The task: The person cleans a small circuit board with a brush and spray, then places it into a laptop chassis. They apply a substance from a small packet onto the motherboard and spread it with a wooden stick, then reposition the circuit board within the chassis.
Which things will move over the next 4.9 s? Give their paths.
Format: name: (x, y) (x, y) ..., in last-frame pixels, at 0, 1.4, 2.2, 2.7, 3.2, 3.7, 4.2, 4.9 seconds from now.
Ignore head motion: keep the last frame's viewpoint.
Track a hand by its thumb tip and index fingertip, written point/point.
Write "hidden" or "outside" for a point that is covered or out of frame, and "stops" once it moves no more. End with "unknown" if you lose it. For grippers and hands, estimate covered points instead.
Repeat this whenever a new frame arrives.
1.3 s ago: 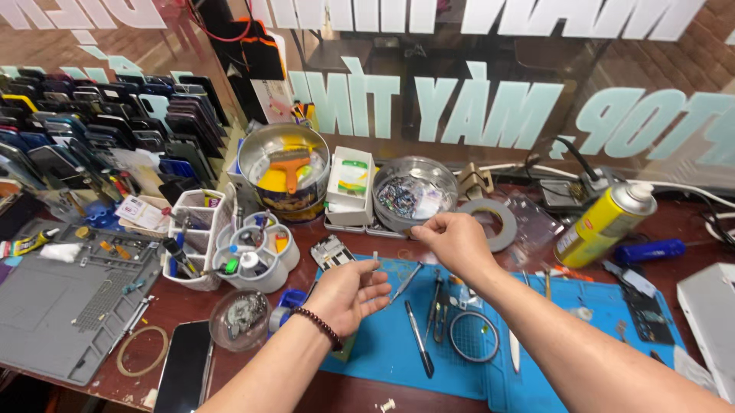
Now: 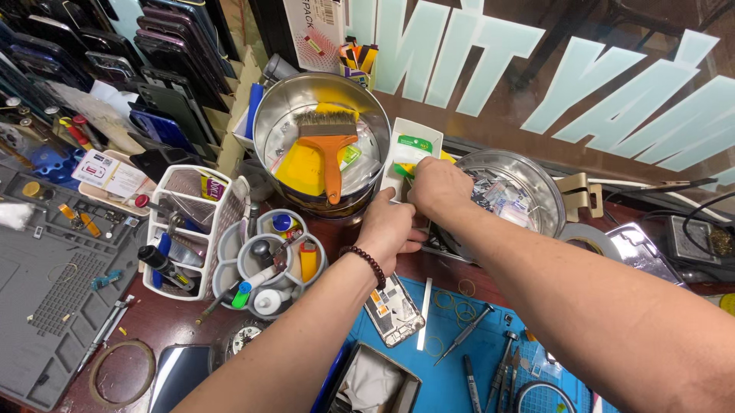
white cotton swab: hidden (707, 310) outside outside outside stops
left hand: (410, 211)/(395, 191) (648, 303)/(648, 318) (685, 248)/(660, 216) stops
right hand: (418, 194)/(428, 180) (728, 319)/(708, 306) outside outside outside stops

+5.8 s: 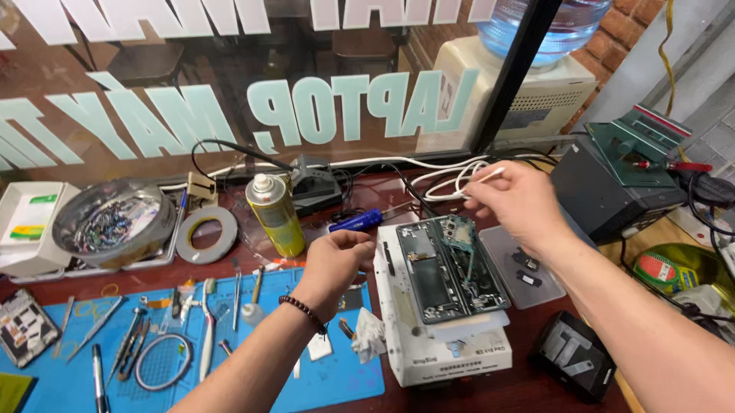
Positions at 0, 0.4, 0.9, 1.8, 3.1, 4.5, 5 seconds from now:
white cotton swab: (486, 178) (418, 206) (416, 217) (413, 220) (416, 220) (413, 223) (411, 225)
left hand: (371, 246)/(371, 245) (393, 254)/(382, 248) (399, 262)/(402, 261) (405, 259)/(406, 260) stops
right hand: (474, 185)/(473, 182) (417, 211)/(413, 204) (413, 219)/(412, 213) (409, 218)/(415, 208) (417, 221)/(425, 214) (428, 220)/(418, 214) (415, 220)/(419, 216)

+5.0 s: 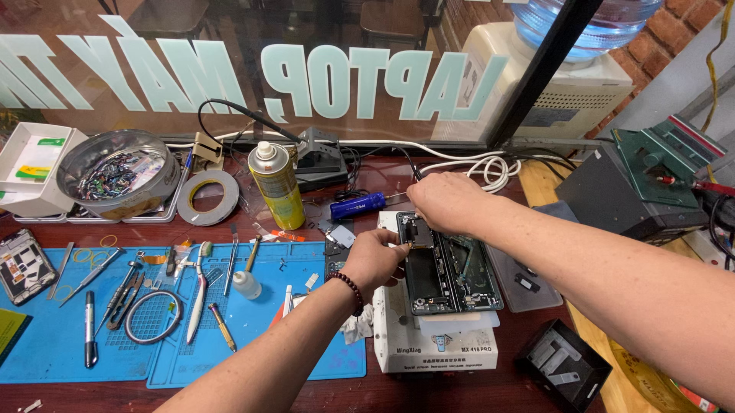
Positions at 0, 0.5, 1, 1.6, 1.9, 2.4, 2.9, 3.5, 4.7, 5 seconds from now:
white cotton swab: (416, 213) (417, 214) (420, 215) (417, 215) (420, 210) (461, 193) (434, 244) (427, 217) (421, 215) (421, 215)
left hand: (409, 247)/(408, 249) (410, 247)/(407, 250) (411, 247)/(408, 248) (410, 247)/(407, 247) (409, 246)/(406, 247) (447, 194)/(448, 180) (434, 254)/(436, 249) (397, 250)/(377, 236) (408, 257)/(401, 252) (408, 256)/(400, 250)
right hand: (420, 209)/(425, 205) (422, 212)/(430, 205) (428, 211)/(429, 210) (424, 213)/(426, 208) (427, 204)/(431, 202) (488, 180)/(474, 184) (448, 248)/(444, 259) (431, 219)/(430, 211) (428, 213)/(428, 211) (426, 210)/(426, 209)

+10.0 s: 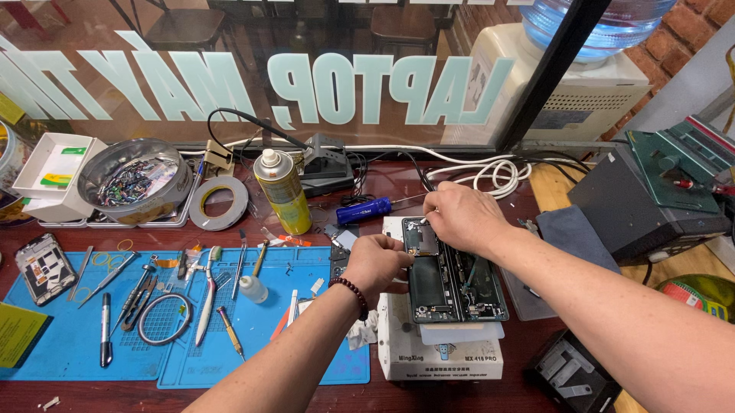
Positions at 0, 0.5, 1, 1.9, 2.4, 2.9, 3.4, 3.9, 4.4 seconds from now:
white cotton swab: (426, 219) (427, 218) (428, 217) (426, 220) (443, 177) (428, 195) (439, 208) (432, 213) (429, 214)
left hand: (412, 259)/(406, 254) (414, 258)/(408, 253) (414, 258)/(408, 254) (414, 259)/(407, 252) (430, 193)/(427, 186) (435, 220)/(421, 195) (414, 253)/(399, 238) (420, 257)/(414, 243) (419, 256)/(412, 242)
right hand: (434, 217)/(434, 219) (426, 222)/(429, 216) (431, 212)/(437, 217) (431, 215)/(432, 215) (454, 169)/(442, 175) (437, 204)/(434, 201) (436, 209)/(440, 206) (431, 213)/(435, 208) (428, 213)/(434, 210)

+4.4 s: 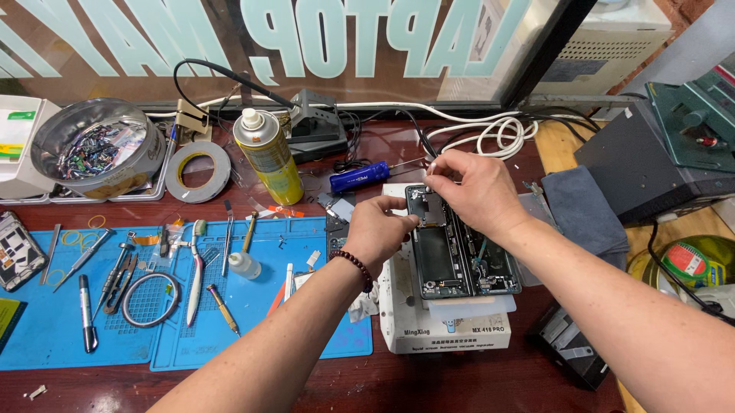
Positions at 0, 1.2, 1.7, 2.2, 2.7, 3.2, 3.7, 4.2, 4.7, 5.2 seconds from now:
right hand: (429, 177)/(435, 174) (429, 174)/(431, 170) (428, 175)/(432, 170) (427, 176)/(433, 172) (423, 176)/(429, 173) (420, 175)/(422, 170) (419, 177)/(420, 173) (419, 176)/(421, 171) (423, 176)/(427, 173) (423, 181)/(428, 179)

